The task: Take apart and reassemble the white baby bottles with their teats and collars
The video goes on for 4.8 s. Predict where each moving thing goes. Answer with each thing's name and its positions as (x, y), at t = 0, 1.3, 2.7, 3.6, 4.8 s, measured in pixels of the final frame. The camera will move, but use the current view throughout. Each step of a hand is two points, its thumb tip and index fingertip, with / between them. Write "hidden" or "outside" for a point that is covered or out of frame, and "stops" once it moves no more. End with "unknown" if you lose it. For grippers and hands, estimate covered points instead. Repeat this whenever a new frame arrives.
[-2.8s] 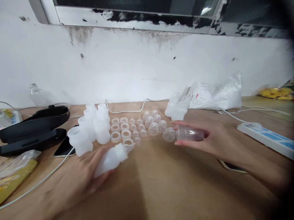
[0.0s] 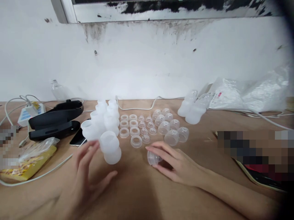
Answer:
white baby bottle body: (194, 115) (194, 115) (194, 115) (194, 115) (142, 152)
clear dome bottle cap: (205, 100) (205, 100) (205, 100) (205, 100) (165, 140)
translucent screw collar: (153, 156) (148, 163) hidden (126, 142) hidden
translucent screw collar: (200, 106) (200, 106) (200, 106) (200, 106) (154, 144)
clear silicone teat: (157, 157) (149, 162) (157, 141) (155, 138) hidden
left hand: (113, 169)/(105, 145) (148, 171)/(146, 160) unknown
right hand: (159, 162)/(148, 149) (150, 171)/(144, 160) (162, 142)/(158, 142) (156, 136)/(156, 137) (146, 146)/(151, 139)

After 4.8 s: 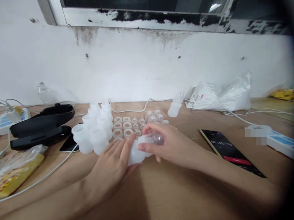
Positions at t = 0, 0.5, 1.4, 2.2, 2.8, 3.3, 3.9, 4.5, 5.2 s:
white baby bottle body: (135, 153) (126, 168) (123, 162) (134, 154) (133, 145) (110, 179) (74, 154) (77, 151) (77, 151)
clear dome bottle cap: (155, 140) (147, 158) hidden hidden hidden (176, 143) stops
translucent screw collar: (146, 145) (137, 161) (135, 154) (147, 151) (150, 138) (156, 141) (146, 162) (136, 168) (133, 157)
clear silicone teat: (153, 141) (145, 158) (143, 150) (155, 148) (159, 144) (162, 140) (147, 160) (139, 165) (146, 151)
left hand: (141, 162)/(138, 137) (128, 168)/(137, 156) (127, 170)/(127, 149) (128, 161)/(133, 145) (132, 153)/(133, 137) (112, 181)/(114, 155) (85, 156)/(75, 142) (127, 175)/(127, 155) (132, 163)/(135, 151)
right hand: (138, 147)/(143, 140) (176, 137)/(180, 141) unknown

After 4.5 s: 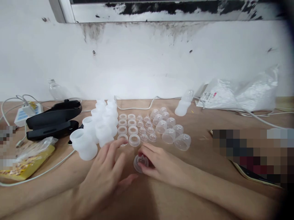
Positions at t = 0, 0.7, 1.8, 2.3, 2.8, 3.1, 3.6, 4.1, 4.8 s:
white baby bottle body: (182, 108) (182, 108) (183, 107) (150, 163) (147, 178) (145, 175) (124, 160) (131, 165) (140, 174)
clear dome bottle cap: (189, 95) (189, 95) (190, 94) (186, 159) (180, 180) (180, 178) (173, 150) (173, 146) (173, 146)
translucent screw collar: (140, 164) (138, 154) stops
translucent screw collar: (186, 101) (186, 101) (187, 100) (169, 159) (168, 180) (167, 177) (142, 156) (149, 164) (159, 173)
clear silicone teat: (143, 161) (151, 148) (148, 147) stops
clear silicone teat: hidden hidden hidden (181, 159) (178, 180) (176, 177) (151, 153) (159, 163) (167, 173)
left hand: (131, 170)/(131, 151) (136, 159)/(139, 148) (137, 161)/(142, 153) (146, 170)/(151, 147) (130, 175)/(152, 162) (128, 176)/(146, 157) (118, 164)/(127, 146) (127, 170)/(133, 148) (129, 181)/(139, 162)
right hand: (141, 164)/(142, 163) (151, 148)/(148, 145) (178, 97)/(190, 90) (162, 176)/(174, 152) (168, 210)/(171, 189) (168, 193)/(174, 183) (174, 153)/(168, 140) (158, 179)/(149, 156) (157, 163)/(145, 164)

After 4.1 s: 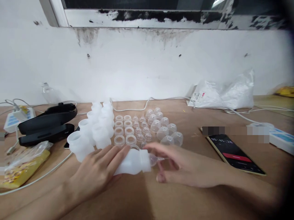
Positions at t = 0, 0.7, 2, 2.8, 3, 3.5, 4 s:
white baby bottle body: (128, 163) (137, 171) (96, 153) (98, 145) stops
translucent screw collar: (145, 161) (154, 168) (146, 172) (147, 162) (147, 166) (142, 172) (123, 164)
clear silicone teat: (154, 160) (162, 169) (152, 171) (153, 163) (155, 166) (150, 170) (157, 144)
left hand: (124, 169)/(130, 148) (127, 180)/(136, 161) (105, 175)/(106, 167) (106, 167)/(106, 160) (124, 176)/(125, 163) (144, 177)/(147, 167) (118, 168)/(122, 165)
right hand: (153, 174)/(145, 154) (152, 160)/(142, 162) (152, 175)/(142, 174) (154, 170)/(144, 158) (152, 176)/(148, 160) (152, 176)/(145, 168) (161, 146)/(159, 143)

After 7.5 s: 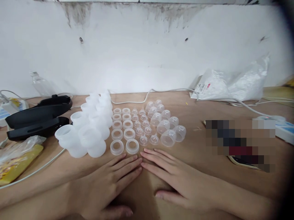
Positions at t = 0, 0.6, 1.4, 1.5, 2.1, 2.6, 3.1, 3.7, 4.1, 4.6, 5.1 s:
translucent screw collar: (132, 146) (132, 146) (137, 160) (137, 159) (134, 150) (134, 149) (137, 151) (138, 154) (139, 156) (143, 152) (142, 156)
clear silicone teat: (143, 140) (143, 140) (144, 140) (145, 141) (146, 153) (149, 141) (146, 142) (139, 152) (139, 155) (143, 148) (141, 152)
right hand: (159, 196)/(142, 164) (158, 198)/(141, 163) (144, 139)/(145, 140) (144, 143)/(146, 144) (147, 157)/(139, 149) (149, 146)/(148, 133) (151, 147)/(142, 138) (150, 156)/(143, 147) (142, 155)/(137, 145) (144, 146)/(141, 147) (141, 151)/(140, 150)

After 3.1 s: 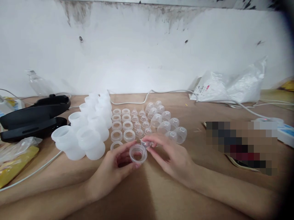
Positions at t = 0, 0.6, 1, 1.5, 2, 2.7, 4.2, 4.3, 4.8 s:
translucent screw collar: (138, 153) (139, 156) (139, 158) (144, 154) (142, 158) (141, 155) (143, 152) stops
clear silicone teat: (147, 144) (139, 155) (139, 157) (144, 151) (141, 154) (140, 150) (142, 148) stops
left hand: (140, 164)/(141, 142) (141, 167)/(141, 146) (139, 170)/(143, 149) (142, 152)/(143, 149) (143, 151)/(139, 152) (135, 159)/(138, 157) (144, 146)/(139, 148) (143, 146)/(138, 147) (144, 152)/(137, 149)
right hand: (152, 149)/(143, 140) (151, 158)/(144, 149) (142, 157)/(137, 147) (145, 148)/(141, 149) (142, 153)/(140, 152) (147, 156)/(144, 153) (143, 147)/(143, 148) (143, 148)/(142, 146) (143, 151)/(142, 145)

